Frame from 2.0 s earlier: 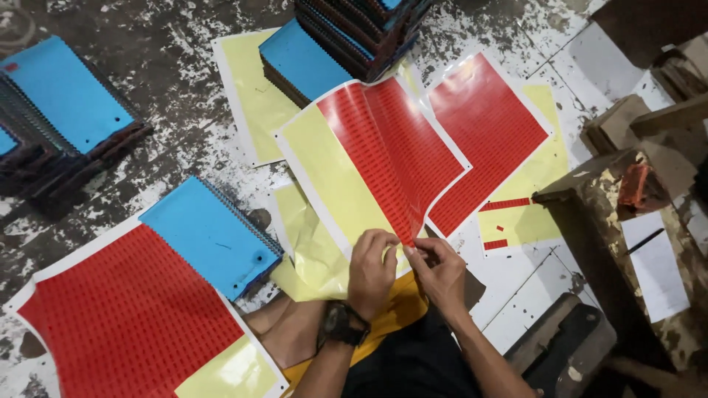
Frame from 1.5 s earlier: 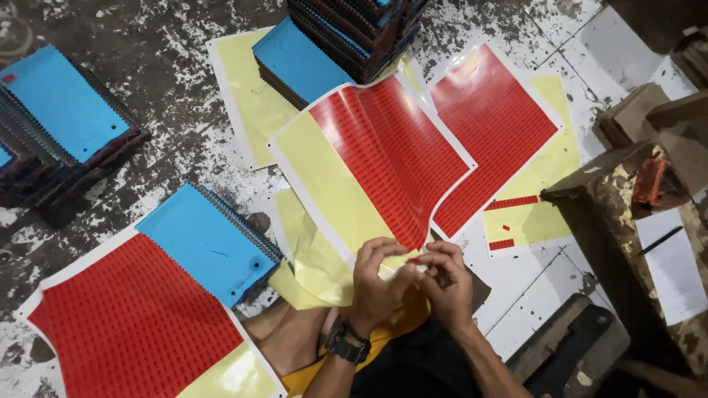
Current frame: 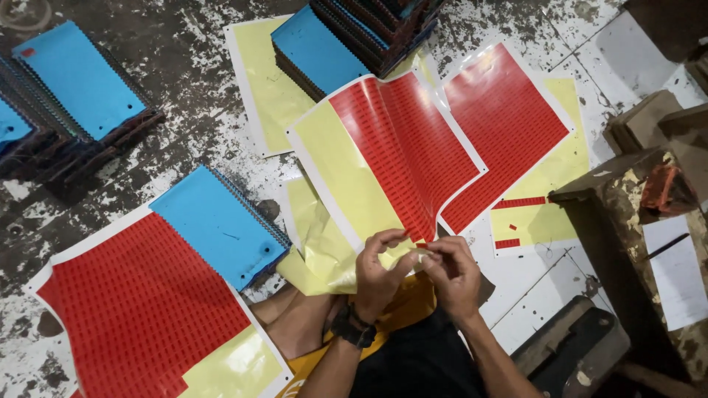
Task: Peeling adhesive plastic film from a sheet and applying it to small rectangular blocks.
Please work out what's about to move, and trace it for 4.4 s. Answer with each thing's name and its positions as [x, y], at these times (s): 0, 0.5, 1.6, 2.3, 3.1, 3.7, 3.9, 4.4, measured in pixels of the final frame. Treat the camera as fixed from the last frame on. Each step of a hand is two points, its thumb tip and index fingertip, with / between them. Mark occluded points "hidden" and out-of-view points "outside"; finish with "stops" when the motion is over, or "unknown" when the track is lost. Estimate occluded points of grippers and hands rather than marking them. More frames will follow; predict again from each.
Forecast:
left hand: [419, 254]/[405, 234] [410, 249]/[393, 225] [406, 244]/[386, 214] [383, 225]/[372, 197] [353, 231]/[357, 203] [352, 231]/[358, 203] [353, 230]/[360, 203] [343, 221]/[352, 200]
right hand: [423, 256]/[429, 248] [416, 245]/[420, 241] [411, 259]/[409, 243] [409, 246]/[418, 239] [408, 226]/[419, 225] [417, 228]/[426, 216] [410, 222]/[417, 220] [379, 286]/[383, 279]

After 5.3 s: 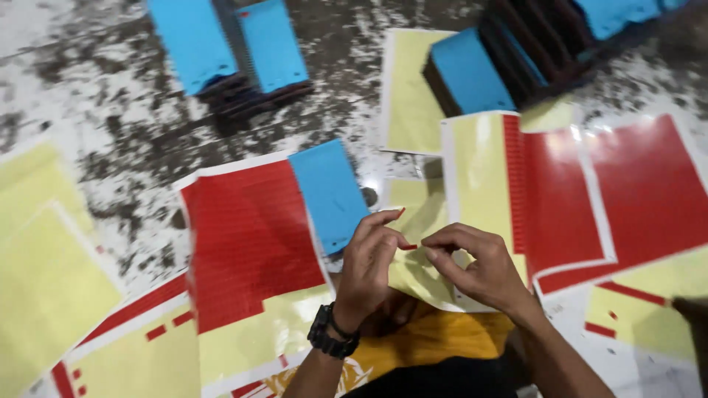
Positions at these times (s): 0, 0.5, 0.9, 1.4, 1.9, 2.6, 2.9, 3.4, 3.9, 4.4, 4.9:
small red sticker: [410, 247] [353, 233] [297, 163] [299, 161] hidden hidden hidden hidden hidden hidden hidden
left hand: [390, 236]/[406, 247] [330, 230]/[349, 233] [285, 189]/[284, 179] [293, 177]/[289, 166] [292, 182]/[292, 161] [280, 186]/[276, 164] [286, 184]/[287, 160] [280, 182]/[285, 169] [287, 174]/[296, 165] [265, 182]/[264, 158] [279, 179]/[281, 156]
right hand: [429, 253]/[425, 244] [366, 240]/[364, 236] [305, 162]/[305, 164] [311, 161]/[308, 162] [311, 163]/[301, 152] [318, 191]/[318, 180] [304, 170]/[302, 171] [309, 164]/[310, 166] [319, 161]/[311, 144] [309, 158]/[318, 164] [307, 172]/[304, 172]

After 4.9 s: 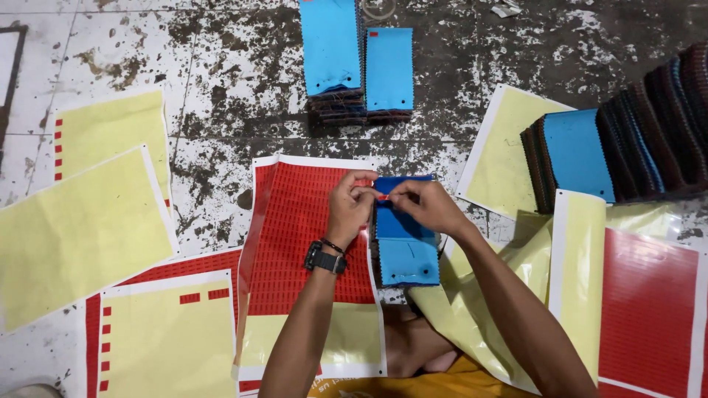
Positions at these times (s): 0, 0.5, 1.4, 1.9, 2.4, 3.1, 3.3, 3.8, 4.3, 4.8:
left hand: [365, 197]/[375, 176] [364, 197]/[375, 189] [357, 189]/[363, 168] [363, 196]/[377, 177] [372, 201]/[382, 198] [367, 203]/[375, 197] [364, 198]/[372, 191] [373, 200]/[384, 186] [362, 174]/[367, 165] [374, 170]/[377, 166]
right hand: [392, 198]/[389, 197] [390, 189]/[390, 189] [391, 204]/[388, 196] [400, 194]/[396, 192] [409, 178]/[405, 179] [392, 186]/[388, 188] [393, 187]/[390, 189] [397, 190]/[391, 170] [390, 226]/[391, 211] [391, 201]/[388, 200]

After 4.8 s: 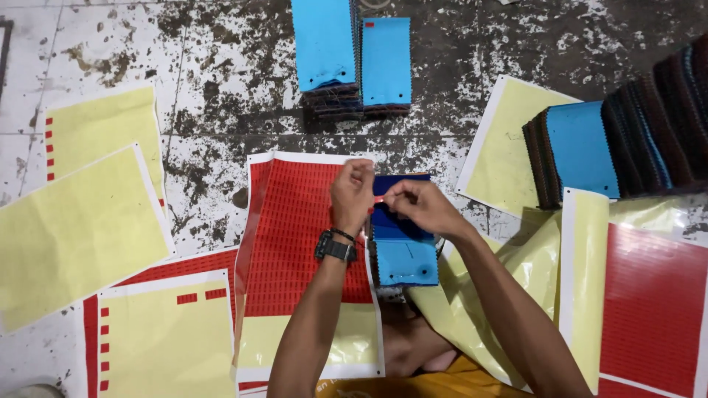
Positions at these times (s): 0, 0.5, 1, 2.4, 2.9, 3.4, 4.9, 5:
left hand: [369, 169]/[371, 165] [366, 195]/[373, 188] [361, 197]/[372, 185] [362, 189]/[370, 188] [370, 196]/[382, 189] [352, 192]/[361, 180] [360, 192]/[366, 187] [366, 197]/[374, 193]
right hand: [387, 201]/[383, 200] [388, 188]/[386, 186] [392, 187]/[392, 183] [391, 190]/[390, 189] [401, 191]/[397, 173] [398, 186]/[396, 178] [391, 192]/[390, 193] [391, 194]/[390, 194]

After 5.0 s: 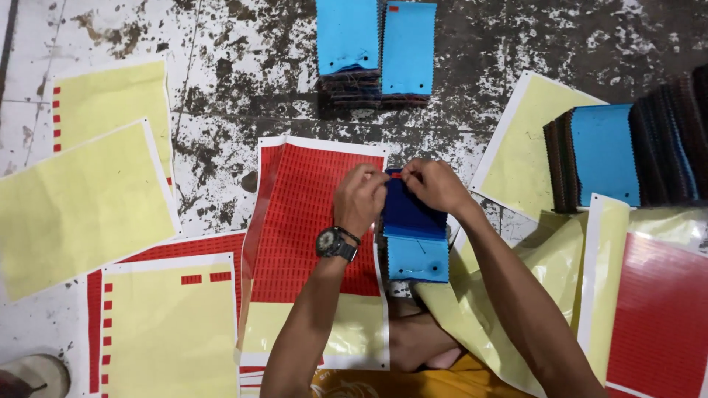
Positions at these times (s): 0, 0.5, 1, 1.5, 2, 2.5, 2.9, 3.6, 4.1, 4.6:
red sticker sheet with yellow backing: [624, 296] [624, 296] [624, 296] [624, 296] [624, 296] [624, 296] [615, 322] [583, 300] [595, 303] [590, 303]
left hand: [380, 182]/[388, 179] [380, 184]/[393, 175] [387, 180]/[396, 179] [385, 172]/[390, 184] [383, 171]/[398, 181] [413, 191]/[418, 179] [556, 308]/[572, 307] [575, 344]/[580, 317] [577, 385]/[572, 365] [561, 362]/[578, 343]
right hand: [405, 181]/[403, 181] [411, 176]/[411, 169] [417, 221]/[416, 213] [419, 210]/[404, 176] [421, 279]/[414, 274] [509, 321]/[529, 292] [549, 346]/[593, 329] [564, 363]/[586, 361] [577, 383]/[584, 380] [566, 361]/[570, 367]

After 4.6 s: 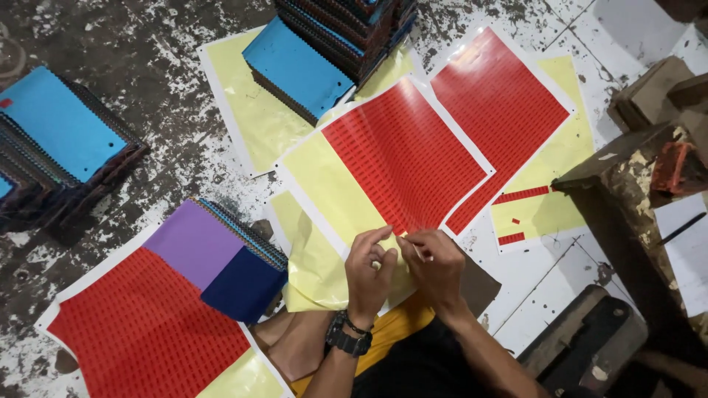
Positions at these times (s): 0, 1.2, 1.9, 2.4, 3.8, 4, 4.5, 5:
small red sticker: hidden hidden [381, 231] [376, 218] [374, 224] [375, 222] [263, 258] [193, 306]
left hand: [391, 250]/[389, 226] [394, 247]/[374, 215] [388, 235]/[367, 209] [345, 219]/[332, 193] [330, 226]/[324, 200] [327, 222]/[323, 197] [232, 266]/[254, 242] [160, 315]/[194, 299]
right hand: [401, 240]/[406, 241] [395, 231]/[405, 226] [391, 227]/[402, 220] [357, 267]/[370, 249] [386, 213]/[398, 207] [388, 213]/[394, 213] [313, 275]/[314, 254] [208, 300]/[203, 301]

